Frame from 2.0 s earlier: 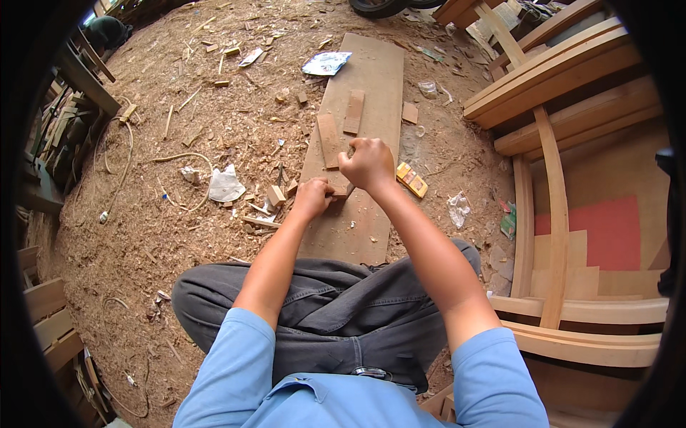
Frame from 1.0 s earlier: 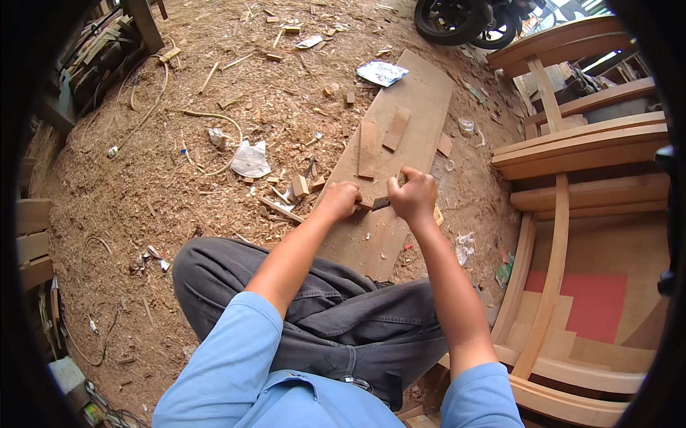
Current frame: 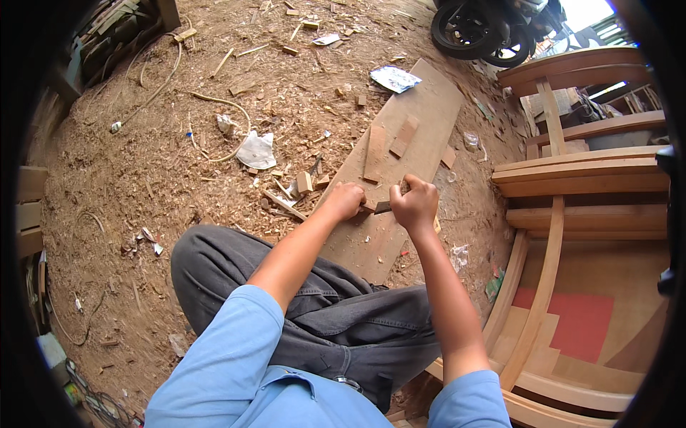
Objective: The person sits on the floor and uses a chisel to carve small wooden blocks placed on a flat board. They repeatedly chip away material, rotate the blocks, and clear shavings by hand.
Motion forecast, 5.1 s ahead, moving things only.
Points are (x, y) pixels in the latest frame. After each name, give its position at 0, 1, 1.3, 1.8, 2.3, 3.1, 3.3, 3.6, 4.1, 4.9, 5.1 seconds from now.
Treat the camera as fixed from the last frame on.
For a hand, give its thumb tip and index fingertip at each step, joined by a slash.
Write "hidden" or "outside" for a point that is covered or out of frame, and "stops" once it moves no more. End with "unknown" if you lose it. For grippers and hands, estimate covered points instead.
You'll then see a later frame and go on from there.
right hand: (403, 181)/(408, 187) (399, 173)/(404, 177) (392, 169)/(395, 173) (391, 175)/(393, 181) (395, 172)/(399, 179) (393, 173)/(398, 177) (395, 161)/(398, 164) (393, 169)/(395, 174) (386, 167)/(390, 168) (390, 174)/(395, 180) (394, 171)/(398, 172)

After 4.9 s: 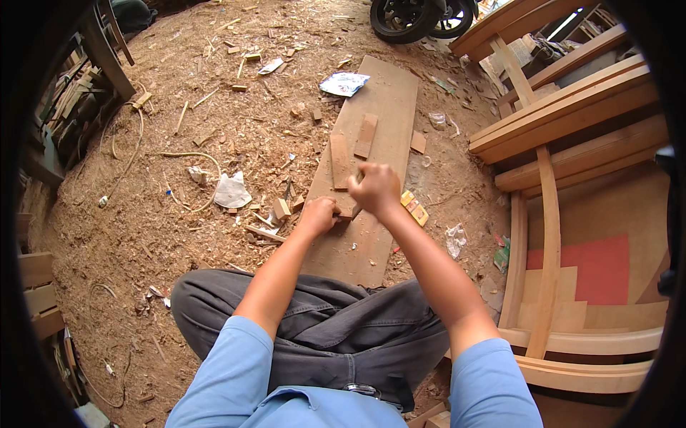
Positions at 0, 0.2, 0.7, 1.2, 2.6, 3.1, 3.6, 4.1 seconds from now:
metal chisel with worn handle: (357, 209) (359, 204) (357, 209) (355, 211) (355, 225) (364, 250) (374, 252) (374, 252)
right hand: (352, 179)/(360, 183) (354, 175)/(361, 174) (355, 177)/(361, 175) (357, 184)/(365, 187) (357, 191)/(362, 194) (373, 220)/(374, 213) (465, 300)/(468, 299) (467, 303)/(468, 303)

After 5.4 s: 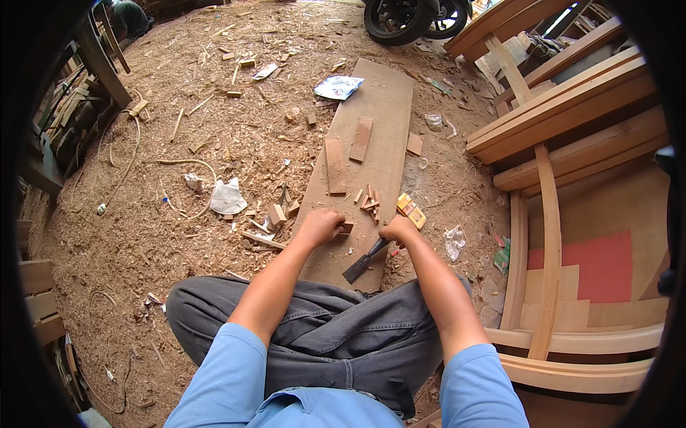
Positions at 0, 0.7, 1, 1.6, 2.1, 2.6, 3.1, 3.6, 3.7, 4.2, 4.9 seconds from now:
metal chisel with worn handle: (370, 255) (370, 239) (373, 241) (376, 242) (363, 224) (364, 228) (366, 234) (369, 225) (368, 230) hidden hidden
right hand: (381, 235)/(389, 231) (369, 222)/(371, 207) (373, 220)/(375, 213) (377, 218)/(382, 214) (362, 197)/(365, 195) (355, 201)/(356, 199) (358, 204)/(361, 203) (365, 203)/(368, 197) (363, 204)/(365, 200) (365, 206)/(364, 204) (370, 205)/(370, 205)

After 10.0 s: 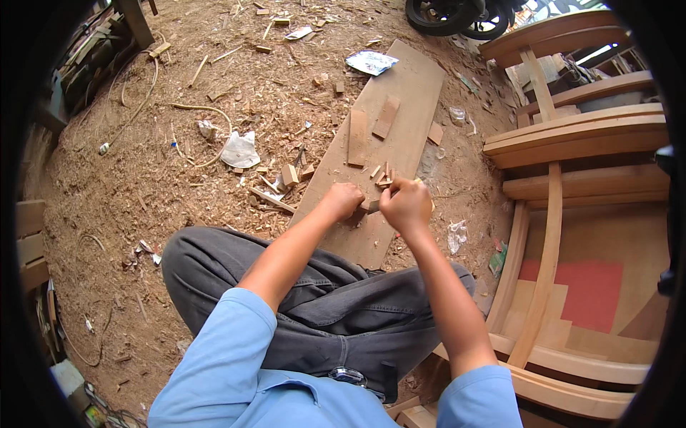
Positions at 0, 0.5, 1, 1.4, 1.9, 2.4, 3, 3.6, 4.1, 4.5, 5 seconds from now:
metal chisel with worn handle: (375, 204) (375, 205) (378, 200) (375, 203) (377, 200) (377, 205) (400, 166) (356, 198) (378, 211) (387, 224) (381, 224)
small reddish-brown wooden block: (364, 207) (365, 206) (366, 205) (365, 206) (365, 205) (361, 206) (368, 170) (336, 195) stops
left hand: (352, 203)/(354, 204) (352, 205)/(354, 204) (352, 205)/(353, 204) (351, 205)/(353, 204) (352, 206)/(353, 204) (352, 207)/(350, 204) (358, 172)/(356, 170) (331, 195)/(329, 191) (329, 195)/(330, 188) stops
right hand: (392, 186)/(394, 188) (390, 183)/(392, 185) (391, 181)/(393, 184) (391, 182)/(393, 184) (392, 179)/(395, 183) (387, 182)/(388, 180) (412, 141)/(410, 137) (368, 174)/(368, 174) (375, 185)/(383, 195) (395, 205)/(403, 229) (408, 220)/(409, 227)

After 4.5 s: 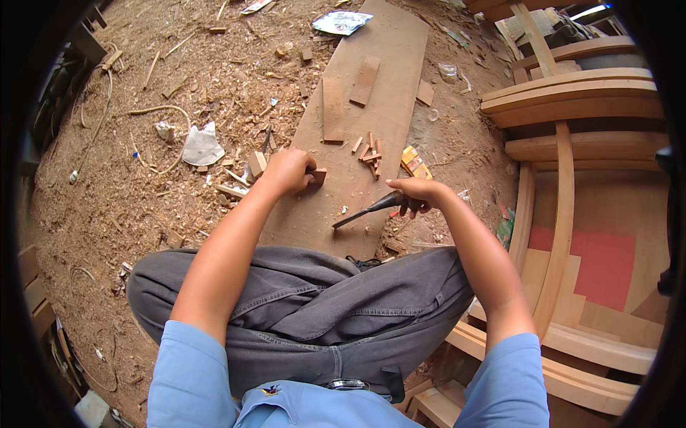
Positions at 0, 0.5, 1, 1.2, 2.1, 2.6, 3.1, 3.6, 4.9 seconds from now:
small reddish-brown wooden block: (316, 177) (316, 177) (316, 177) (315, 177) (316, 175) (324, 175) (341, 192) (336, 195) (333, 191)
small reddish wooden peg: hidden hidden hidden (402, 243) (391, 193) (347, 163) (347, 163) (347, 163) hidden
left hand: (308, 179)/(309, 169) (310, 179)/(310, 168) (310, 179)/(309, 167) (309, 178)/(309, 166) (310, 177)/(309, 166) (319, 179)/(319, 169) (333, 193)/(335, 184) (329, 192)/(328, 186) (324, 192)/(327, 185)
right hand: (386, 181)/(397, 208) (402, 197)/(405, 203) (403, 257)/(408, 248) (400, 257)/(406, 248) (392, 189)/(394, 192) (392, 176)/(414, 171) (387, 188)/(395, 190) (385, 181)/(395, 172) (358, 153)/(362, 151)

